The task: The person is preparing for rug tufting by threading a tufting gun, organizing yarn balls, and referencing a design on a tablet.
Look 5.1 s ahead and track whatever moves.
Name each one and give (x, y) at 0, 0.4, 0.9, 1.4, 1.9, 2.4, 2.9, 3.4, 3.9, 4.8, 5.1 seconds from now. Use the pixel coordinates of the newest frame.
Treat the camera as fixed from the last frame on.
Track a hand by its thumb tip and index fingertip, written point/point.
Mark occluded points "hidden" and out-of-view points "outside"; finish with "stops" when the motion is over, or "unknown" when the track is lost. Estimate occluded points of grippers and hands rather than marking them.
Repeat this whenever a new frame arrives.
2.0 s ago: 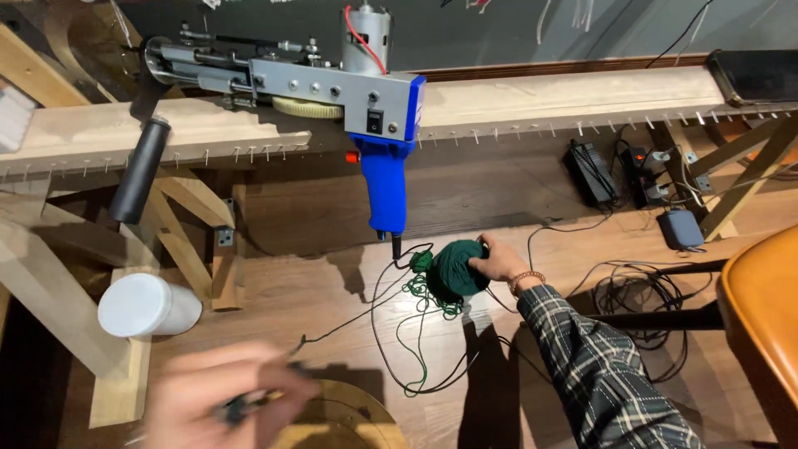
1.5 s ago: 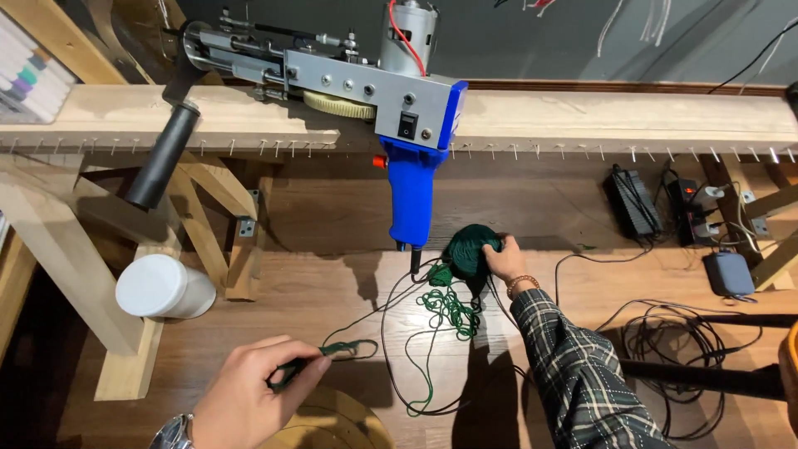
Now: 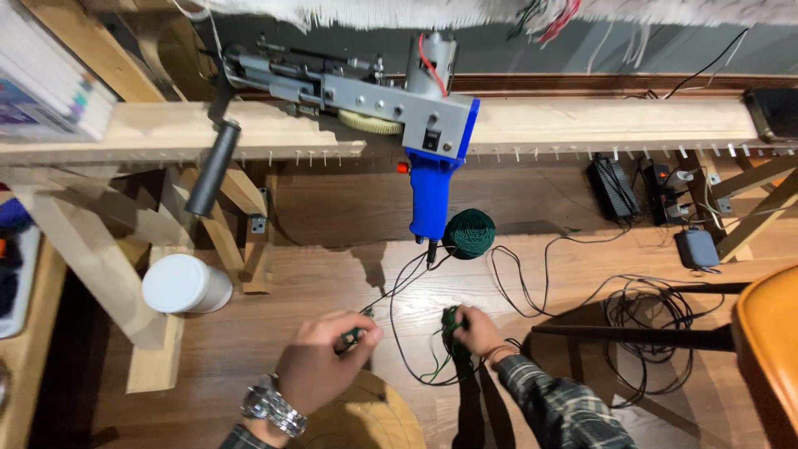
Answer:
small tangled green yarn bundle: (454, 334) (580, 295) outside outside outside outside outside outside outside hidden hidden
tufting gun with blue handle: (393, 110) (393, 110) (393, 110) (393, 110) (393, 110) (393, 110) (393, 110) (393, 110) (393, 110) (393, 110) (386, 136)
left hand: (379, 334)/(379, 338) (432, 416)/(423, 409) outside/(503, 394) outside/(656, 377) unknown
right hand: (458, 332)/(458, 319) (575, 293)/(582, 286) outside outside outside unknown

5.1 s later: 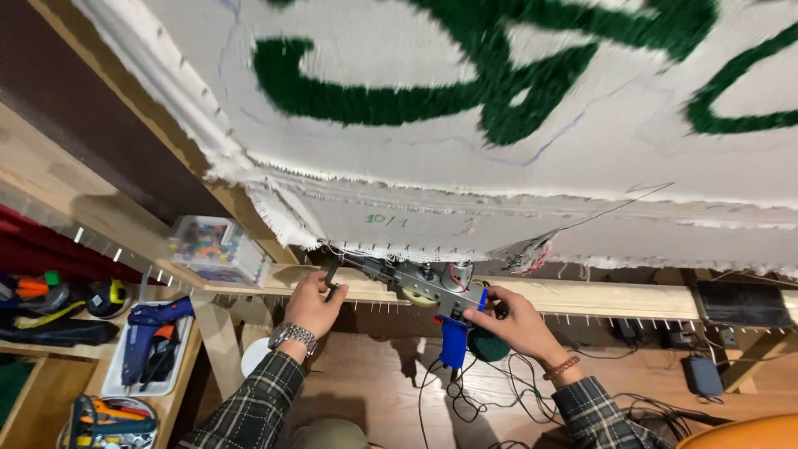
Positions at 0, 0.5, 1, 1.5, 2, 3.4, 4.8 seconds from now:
tufting gun with blue handle: (426, 286) (425, 281) (421, 310) (419, 327) (412, 314) (445, 372) outside
left hand: (346, 286)/(323, 277) (342, 269)/(332, 266) (325, 295)/(323, 305) (314, 312)/(311, 307) (321, 312)/(317, 314) (351, 353)/(350, 354) outside
right hand: (472, 316)/(482, 298) (461, 312)/(469, 302) (457, 345)/(468, 311) (474, 367)/(477, 331) (479, 366)/(482, 322) (513, 433)/(516, 403) unknown

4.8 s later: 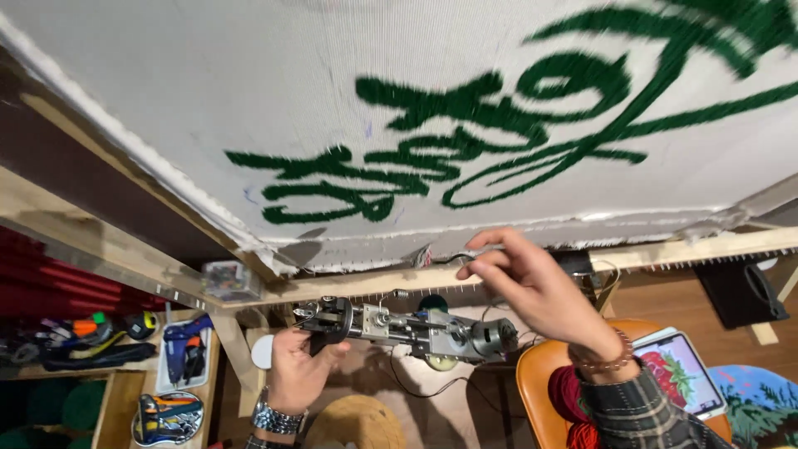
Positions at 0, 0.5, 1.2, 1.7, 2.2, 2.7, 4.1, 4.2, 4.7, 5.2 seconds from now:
tufting gun with blue handle: (418, 332) (447, 355) (406, 371) (353, 361) (293, 312) (373, 312) (426, 327) (426, 330) (432, 361) (434, 397)
left hand: (345, 344)/(337, 360) (339, 358)/(342, 381) (289, 388)/(295, 403) (203, 360)/(225, 399) (183, 305)/(214, 330) (308, 320)/(298, 312) unknown
right hand: (480, 268)/(466, 254) (456, 285)/(432, 280) (533, 269)/(505, 271) (508, 410)/(473, 334) (377, 328)/(401, 293) (441, 342)/(458, 321) (468, 337)/(471, 318) (469, 341)/(472, 324) (475, 382)/(478, 363) (474, 421)/(477, 403)

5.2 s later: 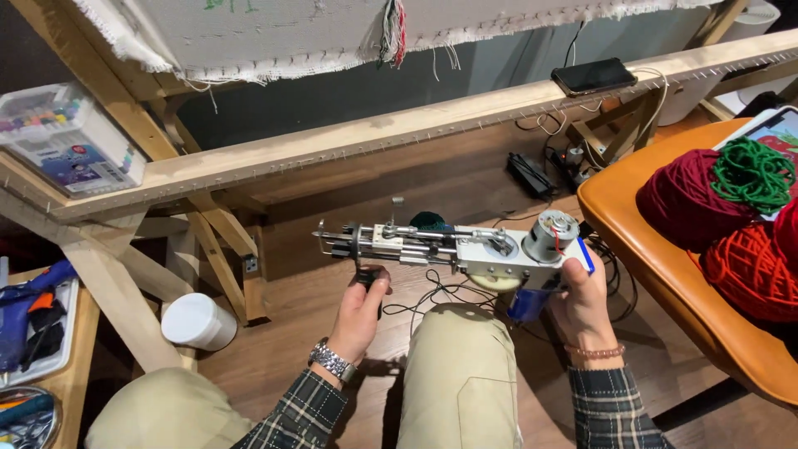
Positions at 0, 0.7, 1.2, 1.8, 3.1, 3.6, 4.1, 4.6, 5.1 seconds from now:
tufting gun with blue handle: (464, 249) (357, 288) (345, 339) (344, 361) (359, 376) (347, 385) stops
left hand: (383, 280)/(390, 283) (276, 304)/(255, 282) (260, 376)/(259, 394) (241, 413)/(219, 445) (260, 415)/(256, 433) (185, 346)/(208, 333) (310, 252)/(318, 251) (335, 141)/(340, 135) (320, 77)/(322, 86)
right hand: (555, 254)/(546, 240) (437, 335)/(448, 296) (435, 373)/(433, 317) (436, 400)/(437, 337) (459, 425)/(469, 370) (401, 283)/(383, 254) (326, 251)/(320, 244) (375, 106)/(361, 104) outside

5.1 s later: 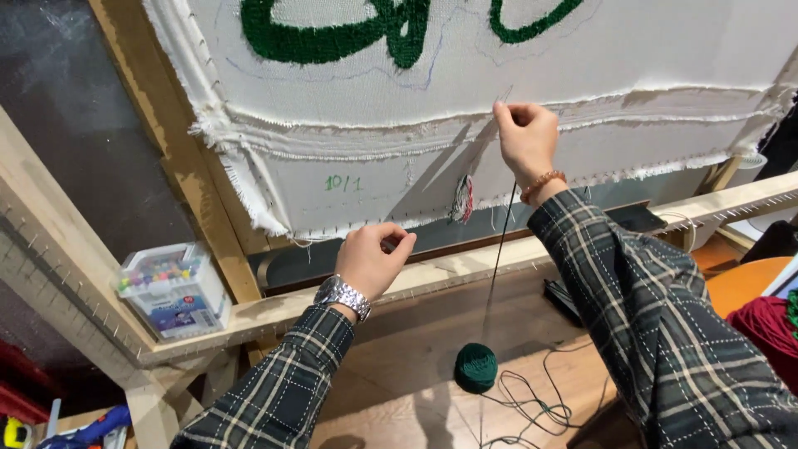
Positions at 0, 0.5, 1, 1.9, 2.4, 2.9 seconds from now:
wire threader with red and white tassel: (463, 197) (473, 186) (452, 334) outside outside hidden
left hand: (413, 237)/(410, 243) (419, 211)/(415, 209) (472, 218)/(472, 206) (393, 339)/(389, 315) (392, 417)/(400, 410) (386, 442)/(386, 429)
right hand: (493, 107)/(498, 108) (515, 95)/(512, 99) (474, 202)/(472, 198) (447, 344)/(430, 319) (419, 422)/(402, 389) (408, 444)/(394, 422)

